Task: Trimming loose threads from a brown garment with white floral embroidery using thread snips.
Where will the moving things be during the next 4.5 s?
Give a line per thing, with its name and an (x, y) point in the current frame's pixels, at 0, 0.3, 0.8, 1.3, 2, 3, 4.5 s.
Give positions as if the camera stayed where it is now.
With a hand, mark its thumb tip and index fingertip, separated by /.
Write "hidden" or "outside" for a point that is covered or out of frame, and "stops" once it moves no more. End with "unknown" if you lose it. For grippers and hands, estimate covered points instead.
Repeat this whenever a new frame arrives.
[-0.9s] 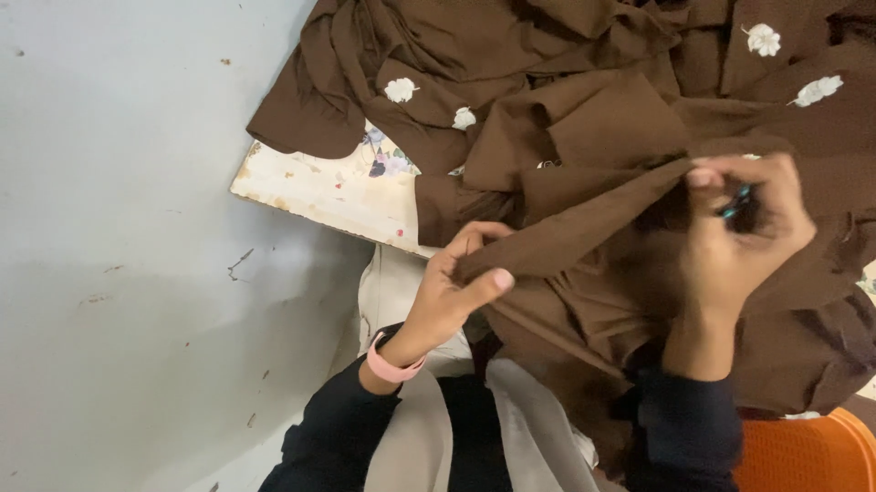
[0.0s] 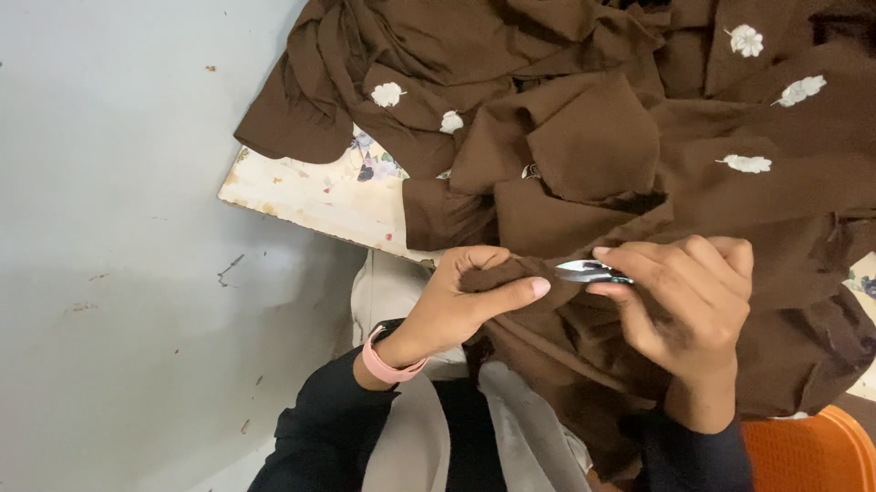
teal-handled thread snips: (597, 273) (583, 277) (637, 268) (576, 266) (572, 273) (646, 213) (580, 263)
brown garment with white floral embroidery: (643, 219) (639, 218) (637, 216) (636, 216) (636, 220) (620, 243) (643, 211)
left hand: (545, 282)/(475, 293) (542, 285)/(469, 293) (537, 288)/(473, 279) (543, 283)/(482, 277) (545, 288)/(479, 281) (545, 312)/(522, 303) (529, 279)/(473, 270)
right hand: (598, 270)/(604, 254) (594, 269)/(600, 261) (627, 256)/(607, 257) (576, 268)/(588, 251) (579, 272)/(587, 265) (647, 187)/(624, 190) (589, 259)/(600, 254)

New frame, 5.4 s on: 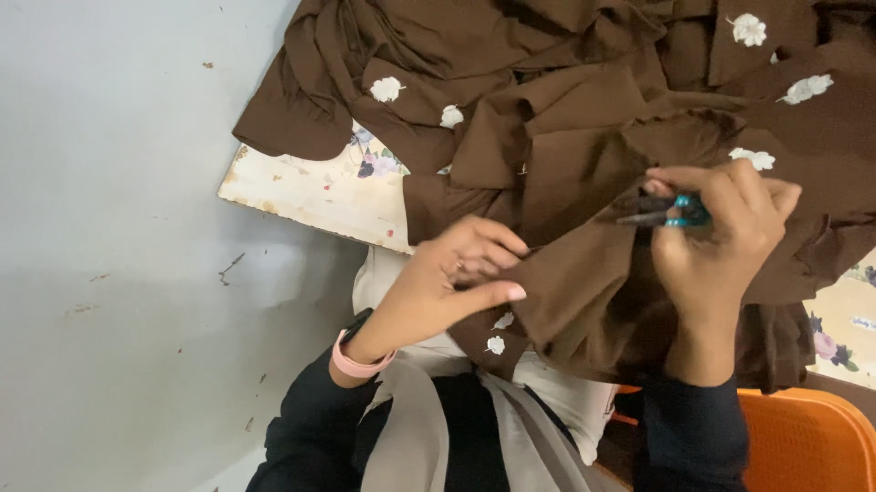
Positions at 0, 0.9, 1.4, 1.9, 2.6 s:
teal-handled thread snips: (662, 212) (607, 302) (590, 315) (588, 323) (598, 316)
brown garment with white floral embroidery: (632, 235) (648, 212) (648, 218) stops
left hand: (522, 296)/(527, 262) (556, 312)/(565, 268) (554, 319)/(572, 283) (556, 336)/(576, 291) (551, 337)/(569, 286)
right hand: (666, 192)/(647, 180) (588, 304)/(623, 299) (571, 317)/(620, 309) (569, 317)/(616, 322) (585, 314)/(633, 315)

